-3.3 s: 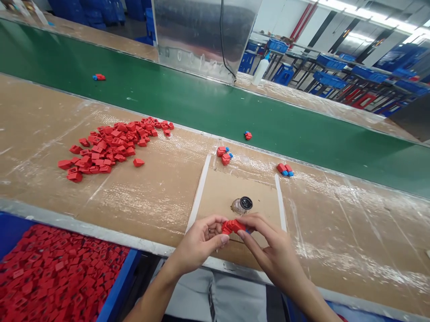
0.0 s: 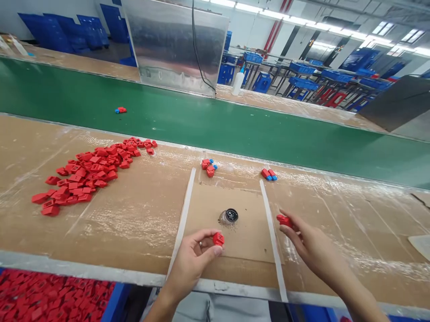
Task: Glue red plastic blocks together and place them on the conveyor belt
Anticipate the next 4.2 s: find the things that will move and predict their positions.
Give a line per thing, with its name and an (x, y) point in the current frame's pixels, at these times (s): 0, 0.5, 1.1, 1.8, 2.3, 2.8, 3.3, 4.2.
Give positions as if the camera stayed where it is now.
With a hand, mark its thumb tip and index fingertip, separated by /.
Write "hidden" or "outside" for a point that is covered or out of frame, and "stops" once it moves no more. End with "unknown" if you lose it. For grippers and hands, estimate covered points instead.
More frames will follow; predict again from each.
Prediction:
red block assembly with blue tip: (284, 220) (252, 216) (238, 219) (237, 220) (242, 222) (232, 247) (228, 253) (245, 259)
small red hollow block: (218, 239) (215, 249) (213, 247) (212, 247) (215, 249) (217, 252) (216, 253) (242, 268)
left hand: (221, 246)/(221, 234) (221, 254)/(222, 243) (217, 249)/(220, 244) (220, 252)/(219, 244) (220, 254)/(222, 246) (221, 257)/(223, 246) (221, 258)/(227, 250) (229, 263)/(225, 237)
right hand: (283, 224)/(278, 214) (254, 219)/(247, 212) (240, 221)/(234, 220) (239, 224)/(235, 222) (244, 228)/(240, 218) (235, 252)/(229, 242) (234, 258)/(225, 253) (253, 262)/(242, 255)

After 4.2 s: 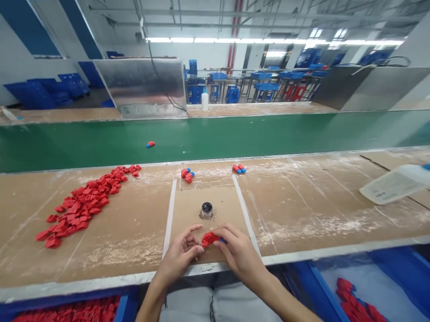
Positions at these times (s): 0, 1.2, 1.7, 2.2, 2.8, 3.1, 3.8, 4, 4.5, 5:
white glue bottle with blue nozzle: hidden outside hidden hidden (177, 217) (180, 213) (182, 210) stops
red block assembly with blue tip: (151, 144) (151, 144) (156, 147) (225, 172) (274, 197) (276, 194) stops
left hand: (206, 246)/(205, 229) outside unknown

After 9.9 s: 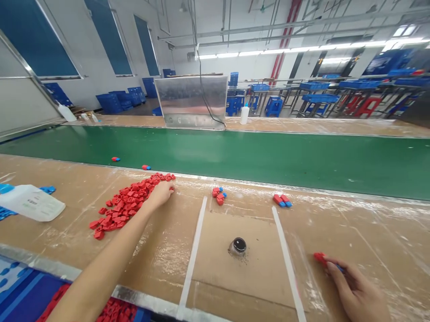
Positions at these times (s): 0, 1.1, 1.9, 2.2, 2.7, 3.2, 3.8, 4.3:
red block assembly with blue tip: (326, 261) (314, 252) (257, 250) (255, 250) (253, 250) (252, 246) (249, 243) (240, 275)
small red hollow block: (172, 189) (227, 268) (230, 279) stops
left hand: (184, 188)/(182, 181) (232, 276)/(232, 268) (235, 288)/(236, 282) (235, 290)/(237, 283) (235, 291)/(236, 286) (234, 290)/(237, 286) (235, 290)/(236, 282) (233, 288)/(238, 279)
right hand: (327, 265)/(323, 259) (320, 253)/(310, 245) (261, 254)/(256, 246) (258, 254)/(251, 245) (257, 255)/(249, 244) (256, 253)/(249, 242) (253, 247)/(247, 237) (246, 282)/(238, 269)

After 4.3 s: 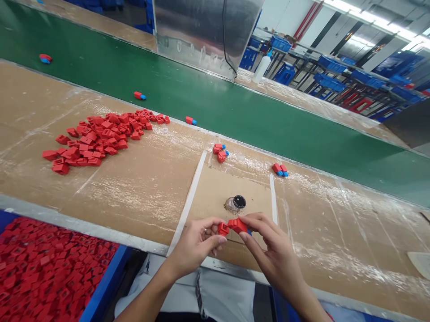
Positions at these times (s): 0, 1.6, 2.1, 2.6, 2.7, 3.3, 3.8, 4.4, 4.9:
red block assembly with blue tip: (191, 120) (191, 120) (191, 120) (191, 120) (191, 120) (266, 147) (315, 222) (296, 211) (267, 199)
small red hollow block: hidden hidden hidden (166, 170) (167, 176) hidden hidden (214, 210) (225, 233)
left hand: (227, 236)/(231, 229) (179, 189)/(182, 177) (149, 134)/(145, 127) (168, 168)/(169, 171) (169, 173)/(171, 176) (175, 186)/(183, 185) (164, 189)/(170, 191) (221, 216)/(219, 207) (229, 240)/(228, 228)

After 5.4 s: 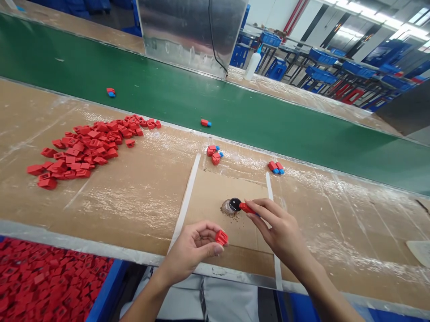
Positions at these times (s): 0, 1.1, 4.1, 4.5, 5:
red block assembly with blue tip: (248, 208) (239, 220) hidden hidden hidden
red block assembly with blue tip: (206, 123) (206, 123) (259, 140) (269, 197) (253, 207)
small red hollow block: (130, 143) (130, 143) (156, 207) (207, 213) (214, 221)
left hand: (226, 246)/(224, 237) (223, 241)/(223, 233) (163, 204)/(167, 201) (211, 217)/(214, 203) (220, 228)/(221, 217)
right hand: (252, 213)/(242, 205) (245, 224)/(241, 214) (257, 137)/(256, 134) (276, 198)/(265, 189) (256, 211)/(251, 202)

